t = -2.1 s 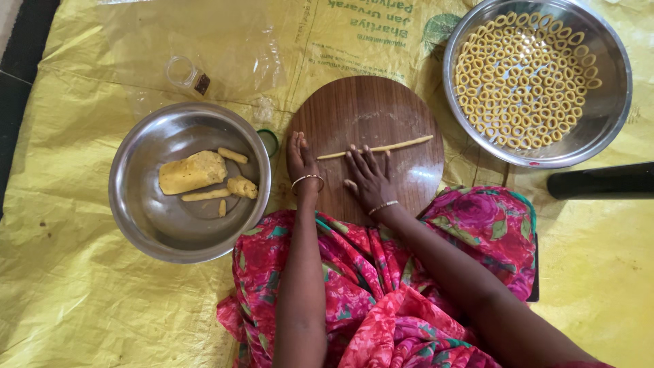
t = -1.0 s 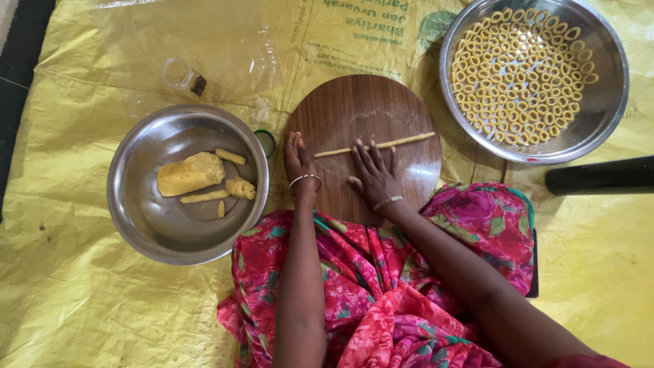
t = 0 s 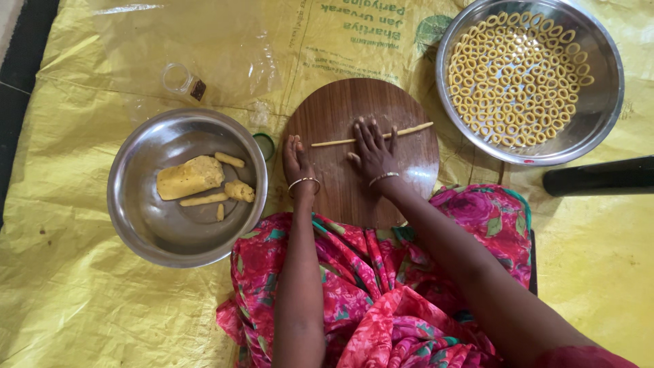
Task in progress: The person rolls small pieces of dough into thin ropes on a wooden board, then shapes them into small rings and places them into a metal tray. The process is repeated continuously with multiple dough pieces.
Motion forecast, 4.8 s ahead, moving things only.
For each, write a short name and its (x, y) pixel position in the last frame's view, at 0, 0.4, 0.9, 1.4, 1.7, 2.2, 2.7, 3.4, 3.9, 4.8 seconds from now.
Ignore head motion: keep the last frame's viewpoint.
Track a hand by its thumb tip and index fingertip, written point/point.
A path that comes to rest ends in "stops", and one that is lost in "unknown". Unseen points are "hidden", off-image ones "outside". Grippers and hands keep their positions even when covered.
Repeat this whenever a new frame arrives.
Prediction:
thin yellow dough rope: (372, 137) (374, 143) (377, 150) (377, 152) (372, 136) (379, 148) (378, 148) (366, 151) (350, 143) (350, 142)
left hand: (298, 144)/(290, 136) (300, 144)/(291, 136) (302, 144)/(292, 135) (302, 144)/(292, 135) (307, 144)/(295, 134) (315, 145)/(304, 135) (329, 162)/(325, 153) (314, 152)/(311, 148) (292, 147)/(288, 141) (291, 151)/(289, 142)
right hand: (348, 153)/(358, 124) (355, 164)/(364, 134) (361, 180)/(367, 151) (362, 184)/(370, 155) (362, 146)/(371, 119) (379, 162)/(383, 135) (402, 153)/(398, 141) (391, 143)/(385, 135) (373, 138)/(370, 131) (397, 133)/(395, 126)

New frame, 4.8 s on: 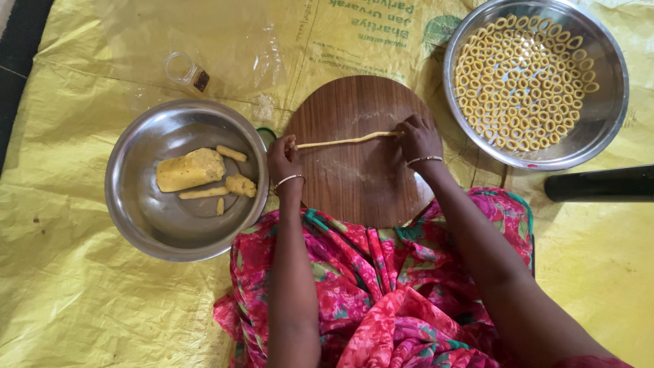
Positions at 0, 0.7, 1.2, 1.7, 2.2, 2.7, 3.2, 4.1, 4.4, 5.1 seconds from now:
right hand: (402, 132)/(400, 126) (342, 169)/(347, 140) (343, 164)/(355, 137) (348, 164)/(361, 136) (354, 163)/(364, 136) (355, 159)/(366, 132) (358, 157)/(370, 131) (365, 145)/(376, 119) (372, 171)/(381, 145) (373, 150)/(385, 124)

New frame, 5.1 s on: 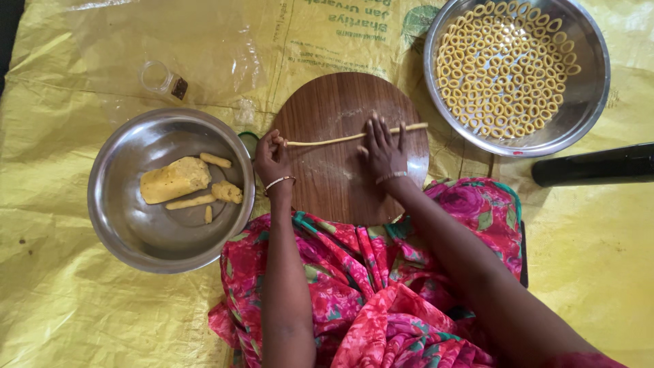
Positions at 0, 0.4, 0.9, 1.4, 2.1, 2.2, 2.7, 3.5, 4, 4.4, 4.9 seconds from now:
thin yellow dough rope: (350, 138) (351, 144) (355, 143) (325, 150) (324, 151) (324, 151) (326, 148) (328, 145) stops
left hand: (286, 143)/(277, 131) (284, 143)/(276, 132) (289, 138)/(280, 125) (257, 144)/(245, 132) (262, 143)/(251, 133) (263, 144)/(252, 133) (268, 144)/(255, 133) (268, 144)/(254, 132) (267, 144)/(243, 129) (266, 144)/(232, 130) (265, 144)/(231, 131)
right hand: (359, 147)/(370, 120) (375, 166)/(377, 138) (406, 141)/(403, 132) (375, 141)/(367, 133) (337, 176)/(342, 145) (338, 173)/(343, 145) (338, 169)/(345, 141) (339, 158)/(346, 127) (342, 155)/(350, 125) (342, 145)/(349, 116) (346, 142)/(355, 113)

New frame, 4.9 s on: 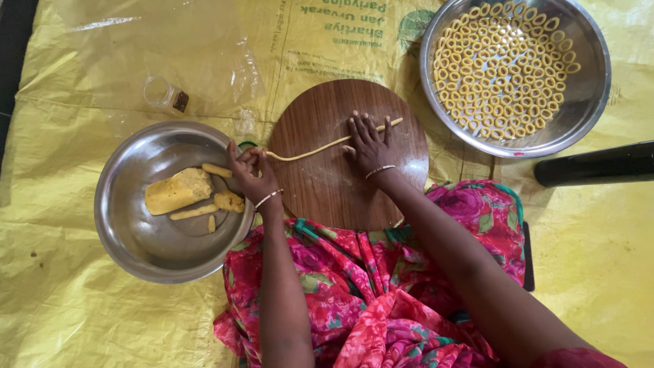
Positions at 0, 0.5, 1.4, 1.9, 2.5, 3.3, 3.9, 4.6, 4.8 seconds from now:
thin yellow dough rope: (327, 146) (329, 146) (331, 150) (334, 152) (336, 146) (332, 151) (301, 167) (304, 166) (305, 163)
left hand: (264, 153)/(229, 141) (265, 152)/(230, 139) (264, 150)/(229, 138) (268, 151)/(233, 138) (268, 150)/(233, 139) (263, 148)/(223, 136) (238, 157)/(200, 147) (257, 152)/(221, 138) (269, 152)/(238, 136)
right hand: (345, 148)/(353, 118) (349, 147)/(357, 118) (361, 159)/(369, 131) (364, 162)/(374, 133) (363, 146)/(376, 117) (401, 142)/(399, 135) (369, 151)/(364, 139) (350, 180)/(352, 151) (340, 158)/(345, 129)

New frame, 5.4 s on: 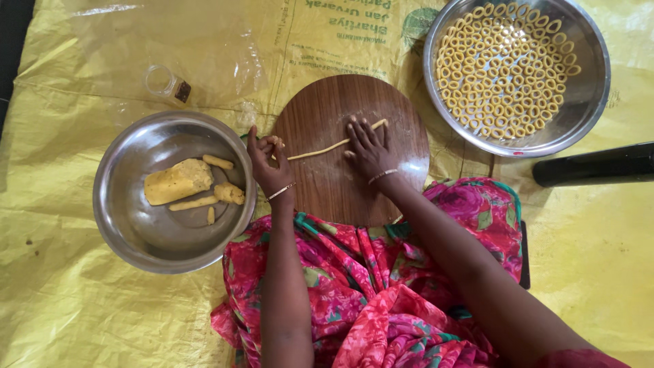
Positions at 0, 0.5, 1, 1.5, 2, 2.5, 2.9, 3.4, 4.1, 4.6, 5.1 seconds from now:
right hand: (347, 153)/(351, 125) (346, 147)/(351, 120) (348, 145)/(354, 116) (351, 145)/(358, 115) (354, 142)/(363, 112) (358, 142)/(368, 111) (369, 160)/(378, 131) (372, 161)/(382, 131) (370, 136)/(380, 106) (375, 138)/(385, 108) (405, 140)/(400, 123)

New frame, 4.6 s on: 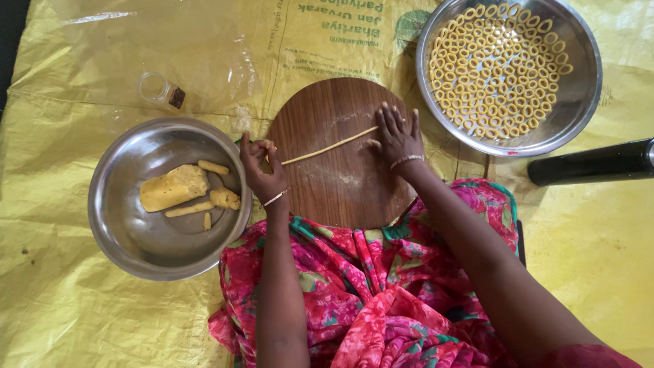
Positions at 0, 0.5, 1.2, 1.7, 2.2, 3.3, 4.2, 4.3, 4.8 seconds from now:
thin yellow dough rope: (311, 154) (311, 159) (280, 157) (280, 171) (278, 171) (298, 165) (306, 162) stops
left hand: (271, 148)/(243, 131) (271, 149)/(243, 131) (189, 163)/(145, 164) (237, 151)/(207, 139) (235, 154)/(200, 143) (285, 148)/(260, 132) (295, 146)/(273, 126) stops
right hand: (370, 140)/(379, 110) (400, 141)/(395, 125) (367, 135)/(366, 124) (360, 153)/(356, 133) (348, 173)/(353, 142) (353, 167)/(364, 137) (364, 167)/(374, 137) (365, 164)/(375, 134) (371, 159)/(381, 131)

